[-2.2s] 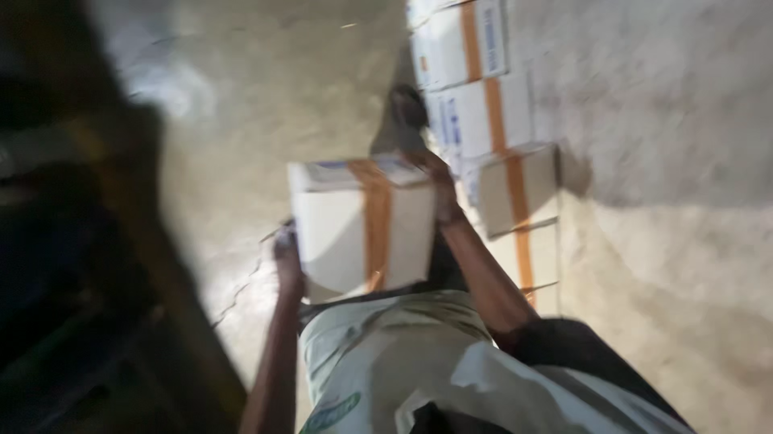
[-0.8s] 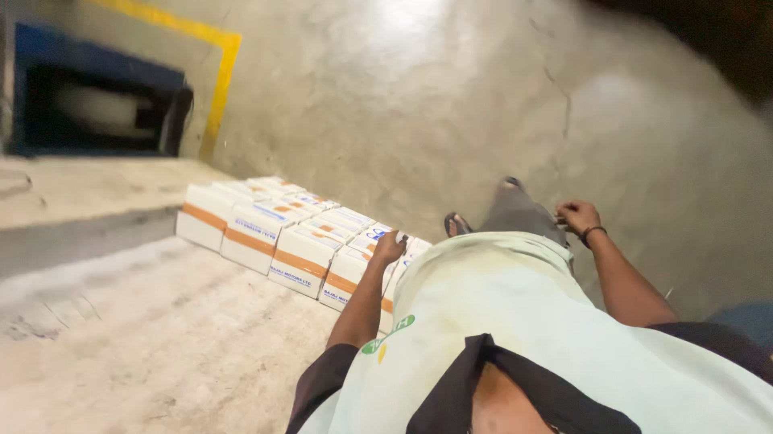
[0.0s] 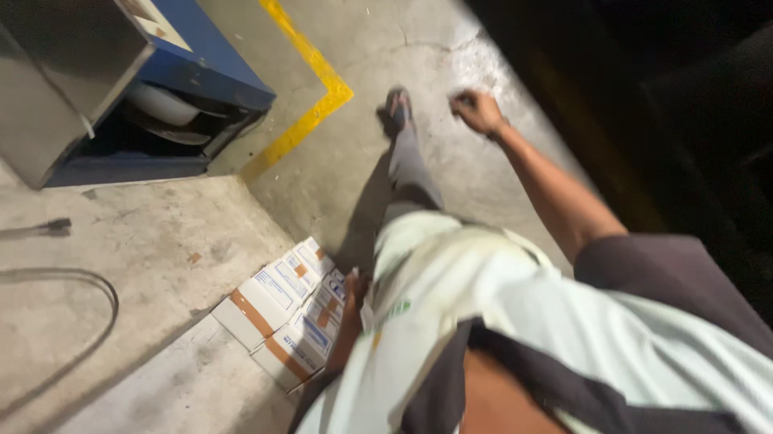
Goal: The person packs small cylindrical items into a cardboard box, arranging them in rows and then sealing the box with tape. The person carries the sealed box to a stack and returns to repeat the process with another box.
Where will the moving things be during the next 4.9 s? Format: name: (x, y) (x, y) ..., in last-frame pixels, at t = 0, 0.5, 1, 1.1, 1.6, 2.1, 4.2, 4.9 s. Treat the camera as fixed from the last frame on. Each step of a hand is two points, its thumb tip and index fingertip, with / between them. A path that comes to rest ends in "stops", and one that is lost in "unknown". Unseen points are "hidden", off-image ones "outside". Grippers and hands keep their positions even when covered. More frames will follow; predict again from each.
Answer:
thin bundle of plastic bags: (360, 295) outside outside outside outside outside outside outside
left hand: (372, 252)/(369, 254) outside outside outside outside outside outside outside
right hand: (437, 102)/(439, 105) outside outside outside outside outside outside outside

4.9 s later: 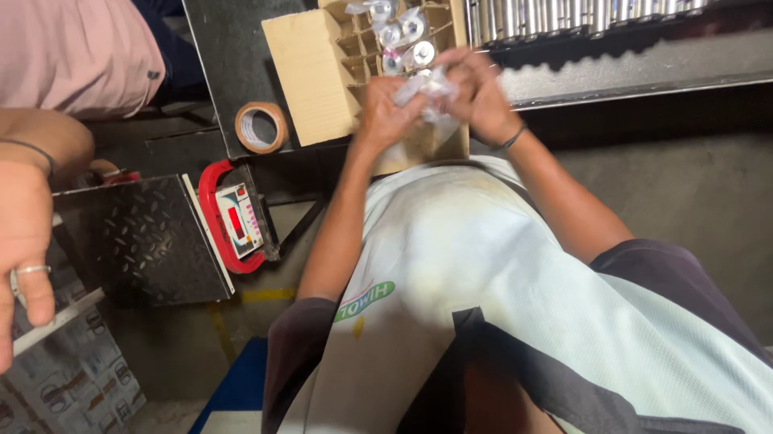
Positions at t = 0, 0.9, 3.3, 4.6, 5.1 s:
thin bundle of plastic bags: (408, 94) (403, 101) (411, 96) (393, 109) hidden
clear plastic bag: (435, 96) (399, 68) hidden hidden hidden
clear plastic bag: hidden hidden hidden (413, 110) (410, 77)
left hand: (429, 89)/(431, 94) (405, 114)/(412, 95) (424, 99)/(415, 104) (394, 95)/(391, 100) (400, 99)/(390, 115)
right hand: (443, 97)/(445, 57) (450, 86)/(448, 88) outside (422, 120)/(431, 84) (516, 24)/(546, 27)

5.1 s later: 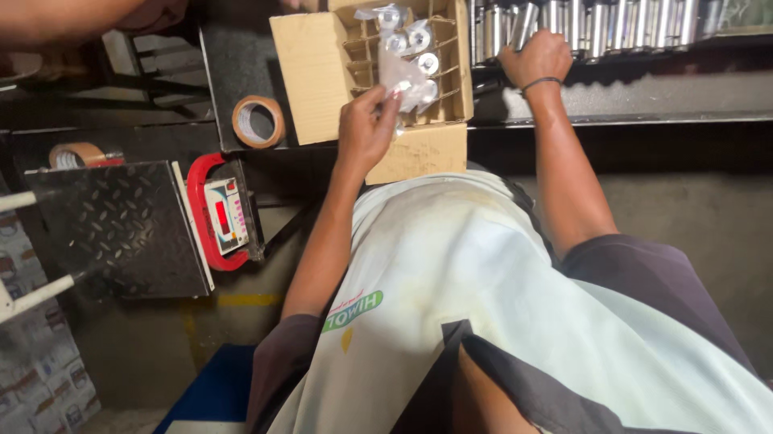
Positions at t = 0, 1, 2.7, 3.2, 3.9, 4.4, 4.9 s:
thick stack of pink-striped plastic bags: hidden hidden hidden hidden outside (269, 107) (412, 184)
shiny metal cylinder: (524, 29) (412, 113) hidden hidden hidden hidden hidden
clear plastic bag: (402, 75) (409, 113) hidden hidden hidden hidden hidden
left hand: (390, 96)/(380, 113) (371, 112)/(366, 109) (1, 41)/outside (8, 25)/(8, 24) outside (249, 143)/(249, 118) (381, 200)/(378, 157)
right hand: (508, 32)/(537, 37) (399, 108)/(418, 81) unknown

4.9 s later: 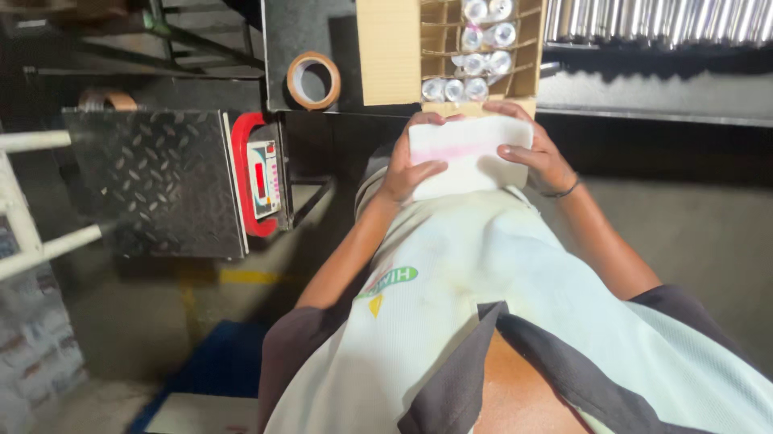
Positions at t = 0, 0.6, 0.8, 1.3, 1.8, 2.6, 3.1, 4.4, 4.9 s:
thick stack of pink-striped plastic bags: (469, 154) (503, 84) (504, 72) (502, 9) (486, 36) (497, 43) (468, 49) (469, 87) (433, 105)
left hand: (436, 168)/(439, 123) (475, 52)/(489, 29) (532, 26)/(537, 13) outside outside (532, 58)/(517, 47) (494, 45)/(477, 42) (517, 60)/(510, 60) (466, 68)/(459, 65)
right hand: (502, 153)/(495, 115) (521, 127)/(520, 115) (501, 119)/(512, 79) (497, 70)/(494, 38) (486, 36)/(487, 26) (532, 81)/(544, 59) outside/(602, 11) (522, 75)/(532, 68) (538, 91)/(539, 87)

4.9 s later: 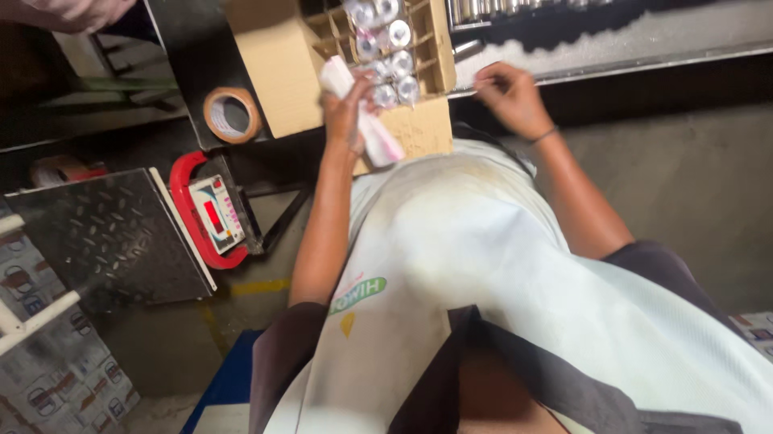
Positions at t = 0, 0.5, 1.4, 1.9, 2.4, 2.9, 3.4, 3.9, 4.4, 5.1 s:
thick stack of pink-striped plastic bags: (360, 111) (391, 62) (399, 57) (434, 79) (345, 125) (328, 146) (345, 91) (346, 71) (357, 94) (328, 109)
shiny metal cylinder: hidden hidden outside (460, 44) (396, 94) hidden hidden hidden hidden hidden
shiny metal cylinder: hidden hidden hidden hidden hidden hidden hidden outside (387, 71) hidden
clear plastic bag: hidden (449, 69) (403, 35) (436, 23) (383, 76) hidden hidden hidden hidden hidden
clear plastic bag: hidden hidden hidden hidden hidden hidden (396, 80) (354, 46) (374, 58) hidden
left hand: (382, 68)/(378, 64) (432, 28)/(420, 19) (420, 45)/(409, 50) (429, 85)/(436, 64) (344, 70)/(353, 69) (322, 108)/(337, 91) (370, 48)/(367, 44) (359, 59)/(350, 62) (359, 59)/(355, 49) (316, 75)/(329, 54)
right hand: (465, 74)/(467, 69) (464, 44)/(474, 41) outside (478, 68)/(479, 78) (399, 77)/(390, 59) (347, 75)/(347, 37) (392, 58)/(399, 38) outside (382, 60)/(376, 53) (335, 63)/(335, 51)

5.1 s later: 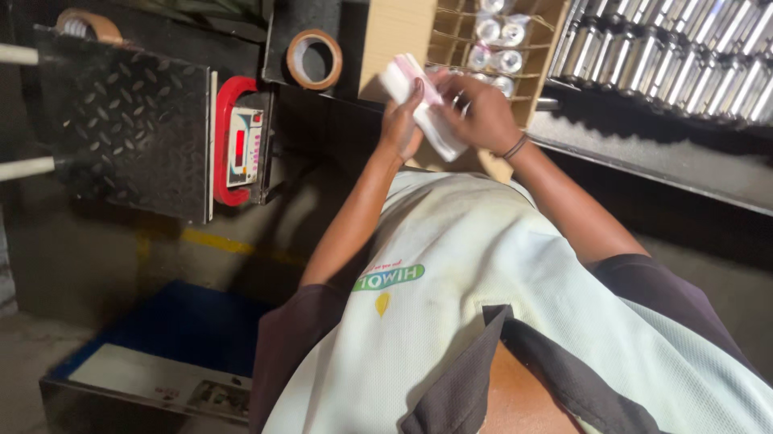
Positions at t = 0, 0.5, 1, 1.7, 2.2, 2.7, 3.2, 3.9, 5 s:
thick stack of pink-striped plastic bags: (423, 106) (480, 115) (452, 89) (502, 112) (400, 135) (459, 114) (446, 72) (472, 120) (408, 139)
shiny metal cylinder: hidden hidden (580, 104) (501, 75) (443, 53) hidden hidden hidden hidden
clear plastic bag: hidden (514, 84) (483, 90) (467, 67) (442, 53) hidden hidden hidden hidden
clear plastic bag: hidden hidden hidden hidden hidden (495, 80) (466, 91) (470, 60) hidden
left hand: (430, 74)/(447, 62) (505, 70)/(508, 67) (477, 95)/(463, 88) (501, 106)/(512, 94) (415, 89)/(418, 92) (475, 69)/(484, 61) (476, 81)/(468, 74) (485, 123)/(500, 102) (415, 100)/(424, 99)
right hand: (451, 72)/(456, 62) (523, 81)/(522, 91) (566, 108)/(578, 91) (517, 118)/(518, 92) (415, 68)/(409, 43) (501, 66)/(503, 72) (592, 85)/(628, 73) (530, 108)/(521, 106) unknown

